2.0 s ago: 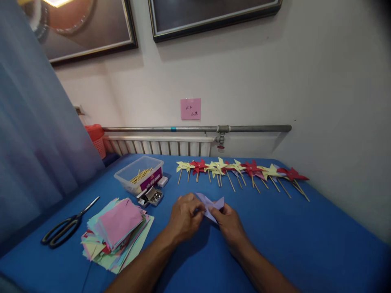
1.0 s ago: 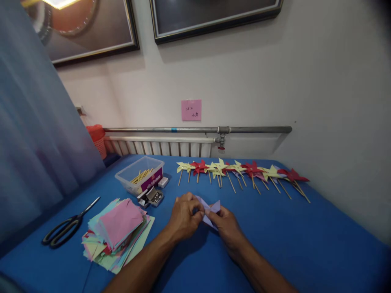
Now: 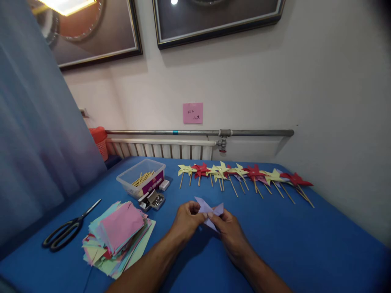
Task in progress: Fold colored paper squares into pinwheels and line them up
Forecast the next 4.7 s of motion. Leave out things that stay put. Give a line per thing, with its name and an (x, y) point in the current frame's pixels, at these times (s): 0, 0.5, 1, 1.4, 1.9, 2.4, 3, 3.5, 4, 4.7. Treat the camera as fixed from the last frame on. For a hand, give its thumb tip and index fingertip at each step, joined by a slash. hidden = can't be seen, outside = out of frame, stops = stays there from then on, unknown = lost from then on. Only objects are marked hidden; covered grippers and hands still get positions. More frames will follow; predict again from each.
lavender paper pinwheel: (209, 213) (209, 213) (209, 214) (209, 214) (209, 214) (207, 215) (208, 215) (209, 215) (226, 204) (218, 211)
right hand: (207, 211)/(207, 212) (207, 211)/(208, 212) (207, 212)/(208, 212) (206, 213)/(205, 211) (206, 213)/(209, 213) (206, 213)/(208, 215) (206, 213)/(210, 217) (210, 211)/(211, 211) (225, 202)/(226, 201) (218, 207)/(218, 206)

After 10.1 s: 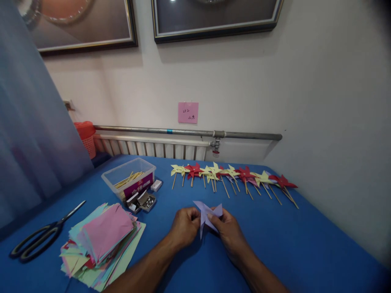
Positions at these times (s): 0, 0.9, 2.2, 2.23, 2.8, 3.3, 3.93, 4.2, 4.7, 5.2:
lavender paper pinwheel: (206, 215) (207, 214) (218, 207) (219, 207) (219, 200) (178, 165) stops
wooden stick: hidden hidden (203, 220) (203, 219) (200, 211) (175, 177) (175, 180) stops
left hand: (200, 218)/(201, 224) (199, 218)/(201, 225) (197, 224)/(199, 226) (197, 223)/(198, 225) (190, 215)/(192, 217) (172, 181)/(173, 182) (185, 195)/(183, 197) (192, 212)/(191, 214) (192, 213)/(192, 213) (184, 226)/(184, 230)
right hand: (206, 212)/(208, 211) (207, 212)/(208, 211) (217, 205)/(218, 205) (218, 205)/(219, 204) (223, 201)/(224, 203) (211, 207)/(210, 205) (212, 206)/(209, 208) (208, 211)/(211, 223) (201, 218)/(208, 232) (201, 218)/(207, 231)

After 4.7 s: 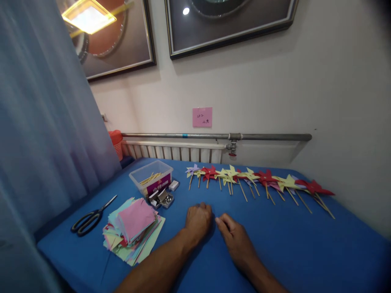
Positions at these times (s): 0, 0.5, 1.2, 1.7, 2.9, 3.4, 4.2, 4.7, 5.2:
pink paper square: (137, 218) (137, 218) (142, 216) (145, 210) (220, 210) (219, 213) (219, 218) stops
left hand: (208, 213)/(207, 213) (200, 224)/(200, 228) (134, 227)/(136, 220) (143, 213)/(143, 208) (211, 201)/(209, 205) (215, 204)/(210, 208) (219, 209)/(217, 209) stops
right hand: (216, 217)/(223, 231) (215, 217)/(222, 230) (216, 216)/(223, 230) (215, 216)/(223, 230) (223, 206)/(218, 206) (224, 208)/(220, 202) (221, 210)/(219, 209) (224, 207)/(215, 204) (218, 211)/(212, 211)

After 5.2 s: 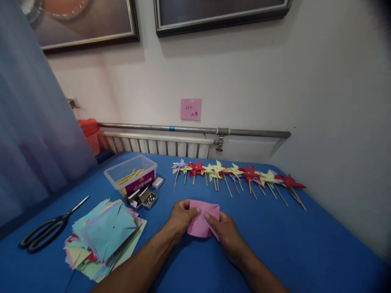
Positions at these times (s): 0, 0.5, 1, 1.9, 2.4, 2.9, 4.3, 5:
pink paper square: (203, 219) (205, 219) (206, 216) (210, 217) (211, 215) (209, 213) (206, 215) (205, 214)
left hand: (205, 209)/(201, 207) (205, 210)/(200, 209) (209, 219)/(206, 209) (198, 211)/(204, 216) (199, 214)/(206, 218) (203, 208)/(200, 212) (205, 209)/(198, 213) (206, 209)/(199, 213)

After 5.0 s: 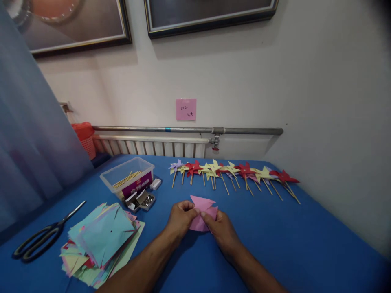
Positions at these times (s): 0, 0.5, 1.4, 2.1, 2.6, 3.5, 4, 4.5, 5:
left hand: (202, 208)/(196, 212) (201, 209)/(193, 213) (200, 211)/(191, 213) (200, 212)/(194, 214) (198, 215)/(194, 215) (202, 212)/(194, 215) (202, 213)/(195, 215) (203, 212)/(195, 215) (200, 208)/(197, 214)
right hand: (199, 209)/(196, 213) (202, 206)/(202, 211) (203, 209)/(204, 212) (204, 206)/(203, 209) (200, 210)/(200, 212) (202, 206)/(201, 212) (201, 209)/(201, 215) (201, 210)/(204, 217) (200, 212)/(204, 218)

